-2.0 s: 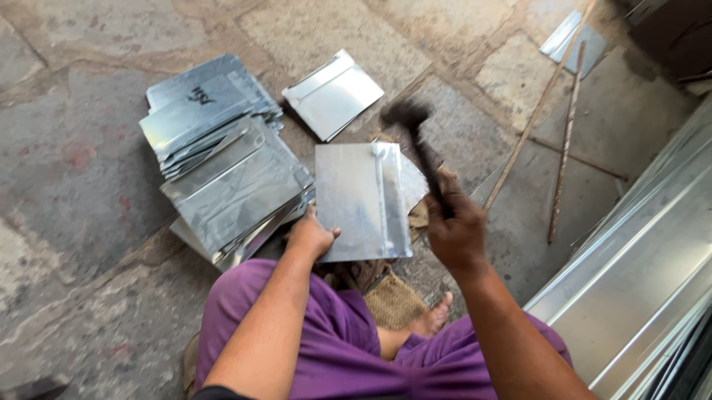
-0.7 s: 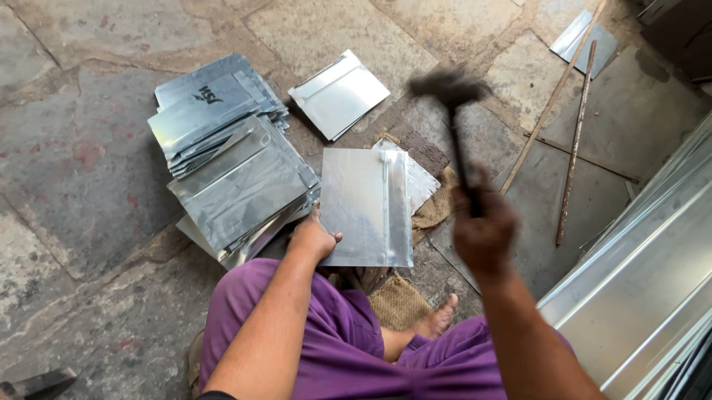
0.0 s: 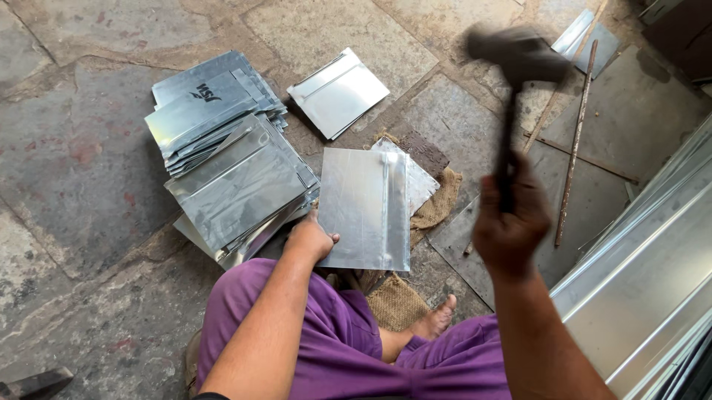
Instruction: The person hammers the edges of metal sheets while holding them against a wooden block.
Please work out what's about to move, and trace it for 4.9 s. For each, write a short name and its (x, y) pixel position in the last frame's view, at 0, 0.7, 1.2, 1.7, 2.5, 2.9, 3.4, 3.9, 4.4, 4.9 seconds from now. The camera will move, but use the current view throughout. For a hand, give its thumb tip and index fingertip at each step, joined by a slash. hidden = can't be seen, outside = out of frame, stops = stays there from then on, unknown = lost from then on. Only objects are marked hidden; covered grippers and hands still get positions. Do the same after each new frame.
ball-peen hammer: (510, 117) (559, 115) (425, 160) (446, 154) (413, 174) (455, 215) (480, 231) (471, 216) (678, 282) (467, 208)
metal sheet with folded edge: (364, 209) (365, 212) (365, 212) (365, 213) (364, 214) (370, 208) (388, 191) (375, 195) (362, 178) (362, 176)
left hand: (337, 237)/(313, 208) (337, 240)/(314, 213) (338, 239)/(315, 213) (337, 240)/(314, 216) (335, 239)/(314, 215) (347, 213)/(346, 216) (335, 180)/(351, 170) (357, 220)/(333, 221) (352, 208)/(315, 194) (351, 204)/(316, 192)
right hand: (488, 182)/(499, 161) (495, 182)/(526, 156) (429, 203)/(435, 182) (435, 195)/(446, 171) (427, 201)/(430, 177) (452, 236)/(453, 227) (473, 249)/(470, 243) (464, 248)/(472, 229) (575, 270)/(583, 251) (464, 247)/(480, 226)

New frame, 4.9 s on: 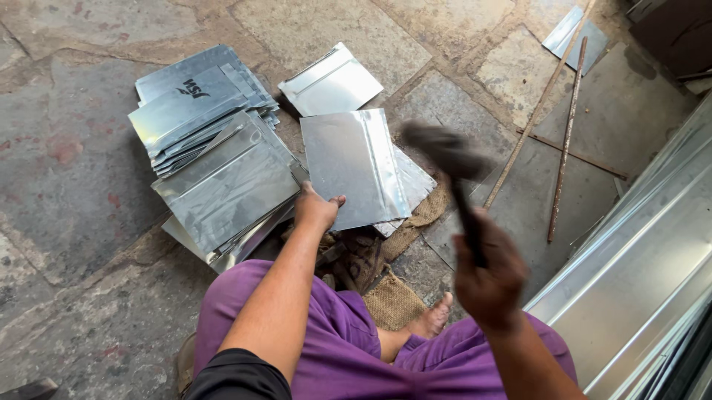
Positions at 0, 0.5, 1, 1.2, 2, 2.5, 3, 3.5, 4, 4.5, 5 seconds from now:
ball-peen hammer: (462, 200) (433, 202) (420, 217) (509, 193) (470, 226) (592, 218) (509, 166) (446, 189) (421, 206) (422, 211) (502, 210)
metal sheet with folded edge: (354, 169) (355, 171) (354, 174) (356, 173) (358, 176) (358, 181) (359, 182) (357, 189) stops
left hand: (343, 197)/(308, 186) (343, 197)/(309, 183) (342, 199)/(309, 182) (342, 200)/(307, 185) (344, 204)/(312, 190) (341, 208)/(309, 192) (343, 209)/(307, 190) stops
right hand: (459, 240)/(475, 218) (443, 239)/(450, 218) (434, 253)/(438, 232) (487, 238)/(501, 219) (451, 244)/(458, 228) (505, 235)/(504, 229) (477, 217)/(489, 202) (451, 228)/(460, 212) (431, 242)/(434, 228) (426, 236)/(423, 213) (464, 224)/(473, 210)

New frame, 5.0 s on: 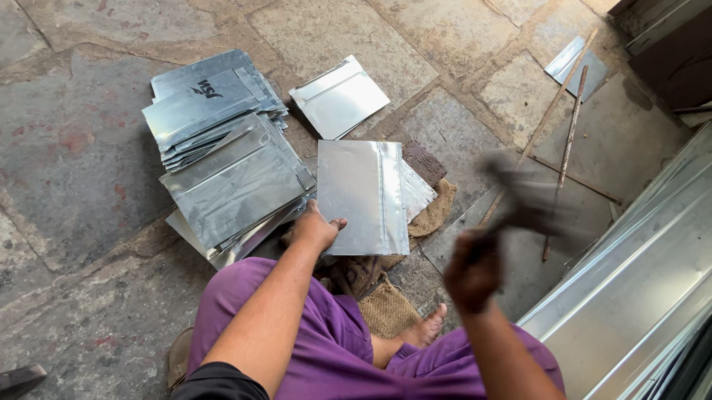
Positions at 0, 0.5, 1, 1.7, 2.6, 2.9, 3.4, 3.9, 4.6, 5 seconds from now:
ball-peen hammer: (501, 226) (545, 187) (484, 157) (522, 169) (442, 173) (411, 188) (428, 171) (457, 166) (449, 218) (420, 225)
metal sheet with folded edge: (362, 198) (365, 203) (363, 204) (366, 208) (366, 206) (363, 209) (362, 212) (365, 211) (366, 215) (333, 252)
left hand: (344, 221)/(311, 201) (343, 227)/(310, 202) (340, 227)/(307, 202) (342, 229)/(312, 206) (341, 231)/(311, 207) (340, 231)/(309, 209) (339, 233)/(307, 209) (337, 234)/(306, 208) (328, 220)/(316, 213) (271, 242)/(283, 244)
right hand: (464, 236)/(473, 224) (484, 220)/(490, 219) (463, 208)/(478, 190) (470, 210)/(485, 191) (435, 208)/(439, 192) (418, 218)/(420, 198) (424, 206)/(434, 182) (439, 203)/(446, 181) (426, 234)/(426, 231) (405, 236)/(411, 209)

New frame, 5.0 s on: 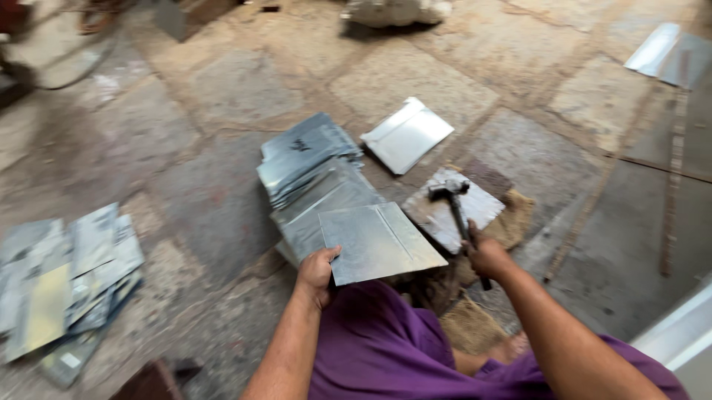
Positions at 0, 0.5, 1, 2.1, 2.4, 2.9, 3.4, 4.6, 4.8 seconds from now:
metal sheet with folded edge: (378, 241) (262, 258) outside hidden hidden (62, 261) stops
left hand: (336, 245)/(346, 248) (225, 286)/(236, 277) outside/(29, 262) outside/(535, 395) outside outside unknown
right hand: (465, 245)/(470, 220) (495, 264)/(506, 250) (469, 261)/(497, 242) (701, 272)/(697, 261) (704, 263)/(702, 255) (699, 277)/(700, 270) outside (499, 381)/(496, 355) (536, 393)/(536, 362)

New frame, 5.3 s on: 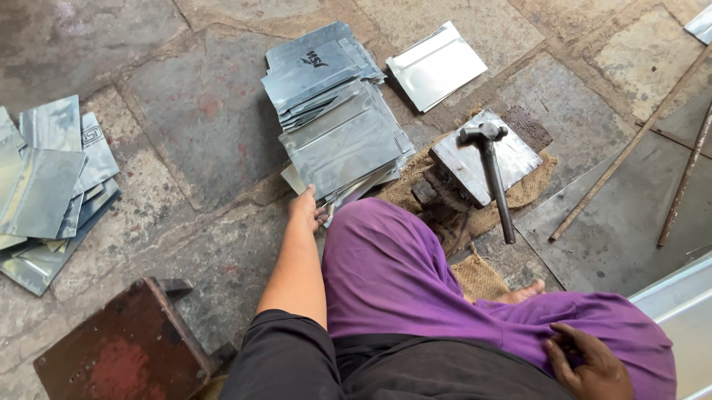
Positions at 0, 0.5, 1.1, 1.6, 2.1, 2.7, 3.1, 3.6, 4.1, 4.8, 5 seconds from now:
ball-peen hammer: (492, 174) (492, 174) (492, 174) hidden hidden (488, 175) (628, 186) (508, 193) (505, 201) (491, 206) (542, 185)
metal sheet with folded edge: (344, 142) (344, 142) (325, 119) (444, 215) (448, 169) (411, 152) (425, 145) (424, 144) (423, 145) (431, 140) (435, 140)
left hand: (311, 184)/(313, 195) (311, 185)/(313, 195) (297, 150)/(291, 149) (374, 128)/(377, 148) (415, 185)/(413, 182) (401, 168)/(382, 163) (410, 160)/(390, 154) (413, 158)/(385, 151) (411, 157)/(384, 148) (418, 154)/(388, 136) (423, 152)/(390, 129)
right hand: (544, 345)/(555, 325) (538, 339)/(547, 320) (541, 305)/(546, 293) (507, 207)/(502, 188) (507, 175)/(511, 167) (497, 204)/(489, 211) (559, 209)/(570, 201) (508, 223)/(506, 236) (517, 231)/(518, 217) (514, 234)/(507, 238) (547, 221)/(529, 233)

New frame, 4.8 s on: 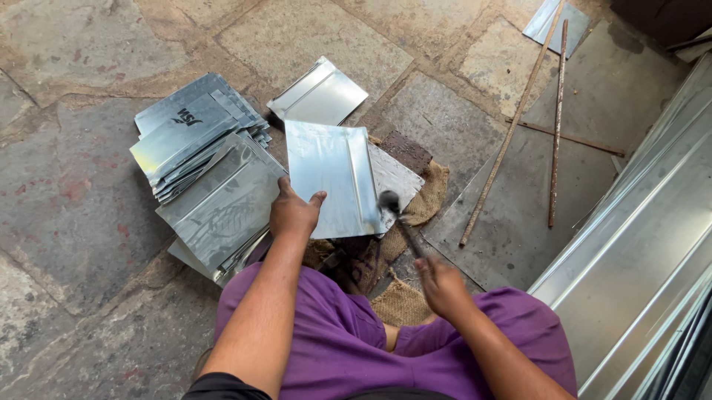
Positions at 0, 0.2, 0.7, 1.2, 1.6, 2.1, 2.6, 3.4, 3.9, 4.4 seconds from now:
ball-peen hammer: (406, 232) (445, 206) (407, 238) (617, 352) (550, 200) (464, 204) (429, 224) (424, 203) (441, 224) (663, 311)
metal sheet with folded edge: (332, 180) (336, 179) (341, 175) (343, 177) (345, 184) (343, 191) (345, 193) (346, 205) (341, 208) (343, 214)
left hand: (324, 193)/(289, 180) (328, 191)/(289, 173) (332, 189)/(296, 171) (333, 189)/(297, 171) (334, 196)/(298, 178) (332, 205)/(298, 188) (332, 209)/(293, 186) (333, 219)/(297, 196) (329, 223)/(292, 200) (329, 229)/(295, 200)
right hand: (431, 258)/(427, 259) (455, 242)/(444, 254) (424, 267)/(422, 275) (530, 315)/(504, 278) (524, 256)/(496, 251) (471, 242)/(454, 263) (442, 255)/(439, 257) (438, 242)/(433, 249) (442, 257)/(439, 257) (577, 291)/(545, 255)

